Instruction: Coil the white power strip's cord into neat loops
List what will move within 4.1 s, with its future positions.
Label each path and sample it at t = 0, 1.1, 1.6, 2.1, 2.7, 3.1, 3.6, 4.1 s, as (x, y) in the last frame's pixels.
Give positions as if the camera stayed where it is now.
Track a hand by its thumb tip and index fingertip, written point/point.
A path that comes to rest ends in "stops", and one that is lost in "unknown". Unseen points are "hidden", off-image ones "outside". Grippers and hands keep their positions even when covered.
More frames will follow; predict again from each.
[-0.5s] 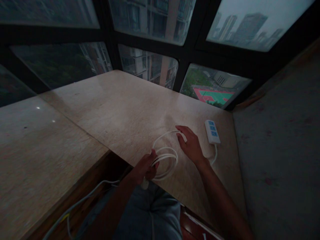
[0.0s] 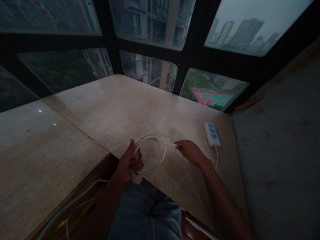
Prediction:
white power strip with cord: (165, 145) (173, 138) (172, 133) (178, 134) (191, 139) (190, 144) (190, 149) (188, 149)
left hand: (134, 140)/(137, 159) (143, 137)/(150, 149) (141, 132)/(150, 142) (152, 137)/(164, 143) (180, 148)/(186, 150) (168, 143)/(172, 141) (167, 141)/(174, 156) (165, 145)/(166, 158)
right hand: (175, 147)/(172, 147) (187, 133)/(179, 131) (178, 145)/(179, 125) (185, 135)/(185, 125) (196, 128)/(190, 128) (197, 128)/(191, 130) (185, 136)/(183, 135) (181, 140)/(180, 132)

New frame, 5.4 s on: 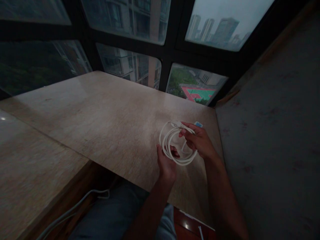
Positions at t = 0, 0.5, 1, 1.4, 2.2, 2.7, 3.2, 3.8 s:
white power strip with cord: (179, 141) (183, 142) (193, 135) (173, 133) (167, 144) (171, 142) (192, 146) (209, 155)
left hand: (159, 143)/(171, 149) (185, 144)/(189, 146) (182, 140)/(182, 137) (164, 137)/(163, 133) (162, 140)/(164, 142) (171, 147)/(167, 139) (197, 150)/(190, 144) (210, 160)/(208, 156)
right hand: (181, 130)/(178, 124) (194, 128)/(192, 128) (214, 124)/(215, 126) (193, 125)/(193, 126) (174, 141)/(171, 138) (173, 142)/(172, 142) (195, 147)/(194, 148) (216, 160)/(215, 157)

